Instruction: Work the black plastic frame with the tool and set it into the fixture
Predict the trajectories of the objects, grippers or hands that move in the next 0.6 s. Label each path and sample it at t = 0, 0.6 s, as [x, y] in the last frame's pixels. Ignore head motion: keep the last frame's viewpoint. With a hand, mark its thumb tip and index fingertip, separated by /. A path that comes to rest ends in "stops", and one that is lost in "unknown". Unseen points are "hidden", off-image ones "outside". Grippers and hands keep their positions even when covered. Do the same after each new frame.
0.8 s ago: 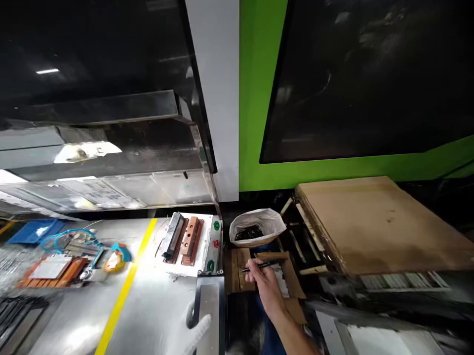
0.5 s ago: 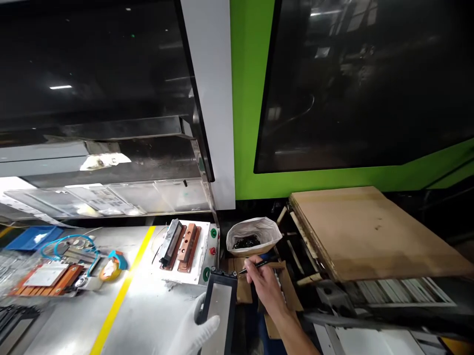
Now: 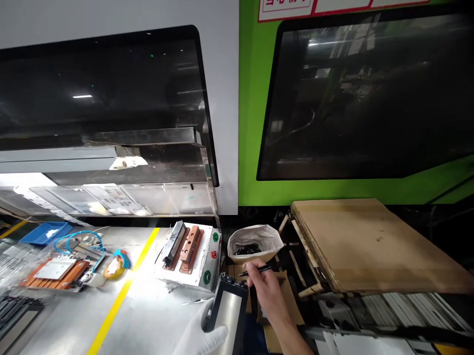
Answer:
thin black pen-like tool: [257, 270] [271, 282]
left hand: [223, 317]/[223, 305] [219, 308]/[213, 293]
right hand: [249, 263]/[246, 272] [260, 276]/[257, 288]

